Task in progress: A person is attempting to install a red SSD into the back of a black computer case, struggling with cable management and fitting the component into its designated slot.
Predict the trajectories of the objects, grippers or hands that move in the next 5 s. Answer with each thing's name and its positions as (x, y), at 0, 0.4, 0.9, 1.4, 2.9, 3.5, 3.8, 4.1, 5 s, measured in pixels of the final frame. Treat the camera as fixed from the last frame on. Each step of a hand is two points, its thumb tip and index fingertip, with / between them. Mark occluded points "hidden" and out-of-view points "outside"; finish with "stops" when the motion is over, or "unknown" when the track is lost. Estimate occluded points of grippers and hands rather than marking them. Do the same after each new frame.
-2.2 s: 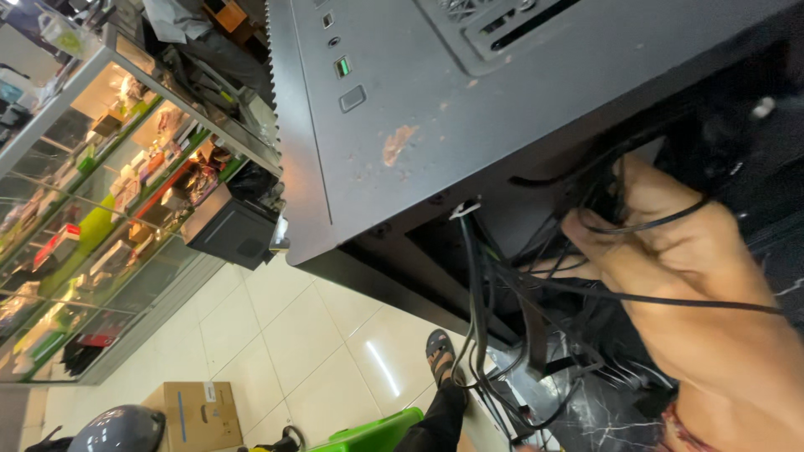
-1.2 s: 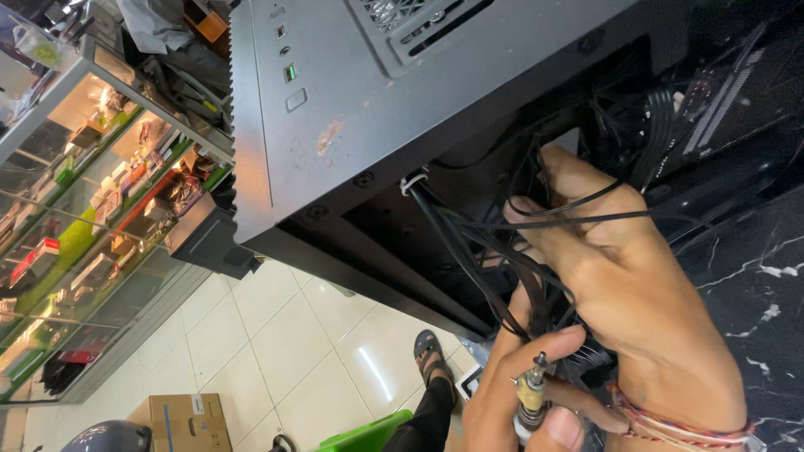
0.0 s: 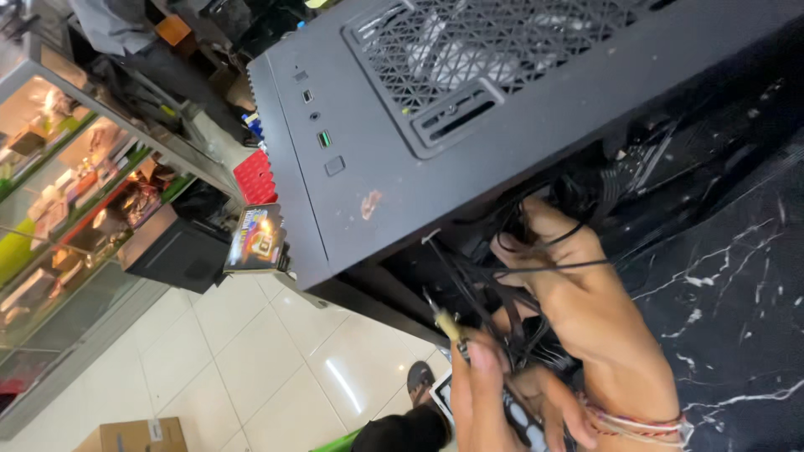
black and gray screwdriver: (492, 383) (502, 372) (498, 365) (498, 363) (484, 379) (479, 396) (468, 391) (485, 384) (492, 379)
left hand: (477, 342)/(526, 350) (481, 324)/(538, 293) (476, 318)/(526, 293) (472, 320)/(531, 297) (455, 333)/(509, 316) (450, 304)/(496, 328) (436, 320)/(485, 339) (464, 297)/(495, 317) (479, 318)/(464, 332)
right hand: (499, 248)/(492, 215) (502, 241)/(491, 210) (499, 233)/(493, 229) (499, 239)/(485, 218) (499, 234)/(494, 224) (497, 236)/(491, 213) (497, 236)/(493, 219) (498, 234)/(491, 209) (499, 233)/(489, 199)

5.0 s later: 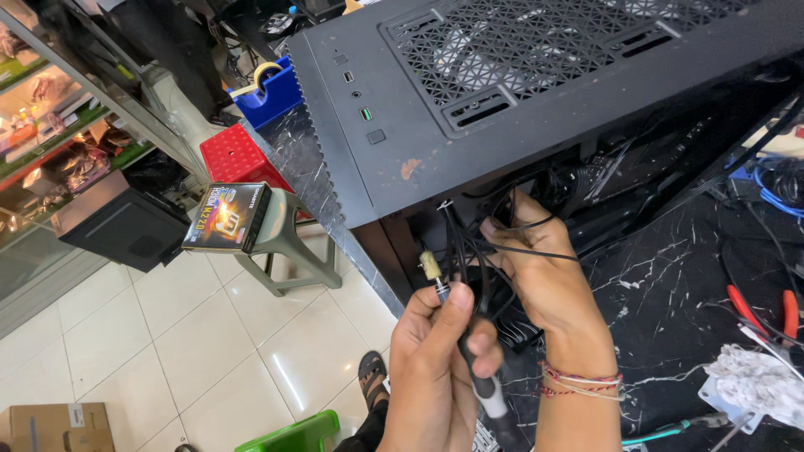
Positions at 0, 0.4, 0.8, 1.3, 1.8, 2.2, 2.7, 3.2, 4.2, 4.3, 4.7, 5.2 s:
black and gray screwdriver: (467, 342) (465, 343) (482, 347) (447, 357) (462, 350) (448, 349) (463, 352) (458, 347) (475, 349) (474, 347) (458, 345) (458, 346)
left hand: (460, 291)/(445, 303) (435, 294)/(462, 283) (463, 286)/(456, 296) (441, 300)/(454, 287) (439, 302)/(456, 279) (430, 282)/(454, 287) (444, 287)/(453, 299) (439, 307)/(465, 295) (463, 324)/(495, 324) (474, 325)/(487, 329) (444, 325)/(484, 336) (463, 318)/(468, 348)
right hand: (479, 224)/(473, 195) (480, 223)/(476, 199) (479, 225)/(475, 197) (480, 223)/(473, 197) (478, 223)/(473, 197) (479, 223)/(474, 202) (478, 229)/(476, 205) (486, 232)/(481, 214) (486, 228)/(484, 209) (485, 227)/(483, 209) (484, 230)/(483, 211) (478, 241)/(473, 208)

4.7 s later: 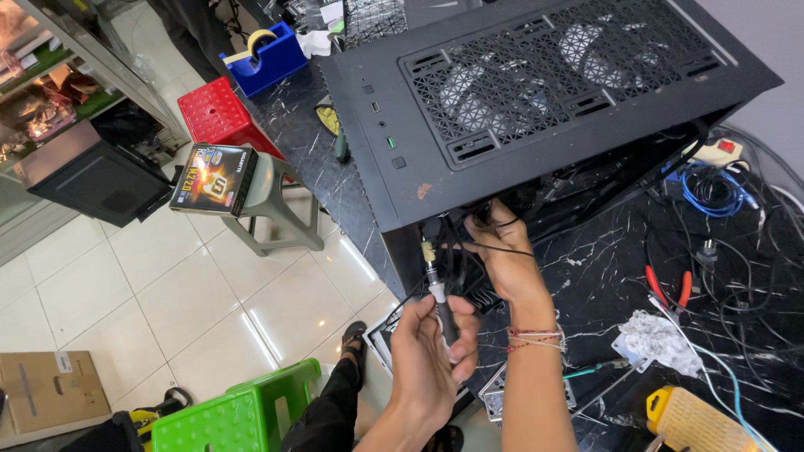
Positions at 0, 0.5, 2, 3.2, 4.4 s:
left hand: (432, 297)/(461, 306) (448, 293)/(450, 314) (431, 296)/(467, 296) (476, 285)/(451, 311) (448, 280)/(446, 312)
right hand: (466, 221)/(466, 205) (460, 231)/(458, 203) (462, 231)/(470, 226) (465, 229)/(466, 221) (457, 230)/(458, 215)

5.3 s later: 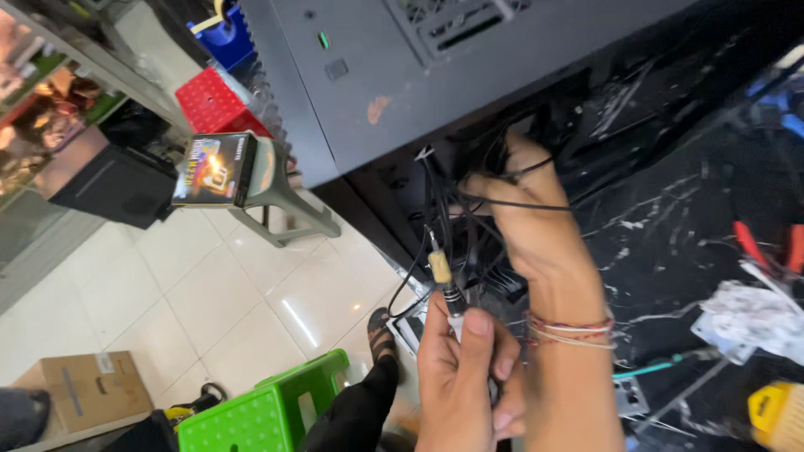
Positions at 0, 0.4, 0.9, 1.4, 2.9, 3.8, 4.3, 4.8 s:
black and gray screwdriver: (462, 329) (458, 338) (453, 340) (447, 346) (439, 347) (435, 348) stops
left hand: (479, 308)/(483, 319) (477, 325)/(478, 320) (474, 332)/(471, 342) (468, 337)/(470, 331) (459, 336)/(462, 319) (456, 340)/(456, 333) (454, 340)/(455, 323) (452, 340)/(452, 314)

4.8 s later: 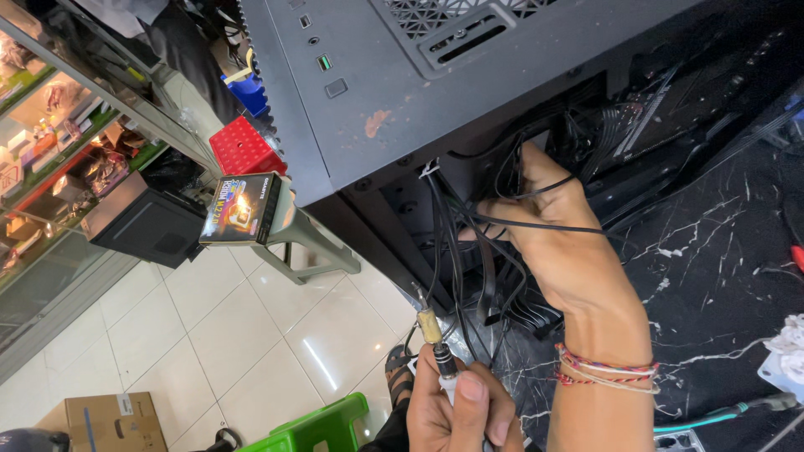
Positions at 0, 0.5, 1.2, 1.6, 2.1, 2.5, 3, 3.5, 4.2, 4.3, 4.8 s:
left hand: (474, 374)/(474, 344) (471, 373)/(472, 342) (472, 375)/(470, 353) (469, 375)/(470, 358) (462, 374)/(467, 371) (462, 373)/(464, 358) (464, 372)/(467, 355) (463, 373)/(466, 351) (463, 373)/(468, 363) (462, 376)/(465, 368) (470, 379)/(456, 324)

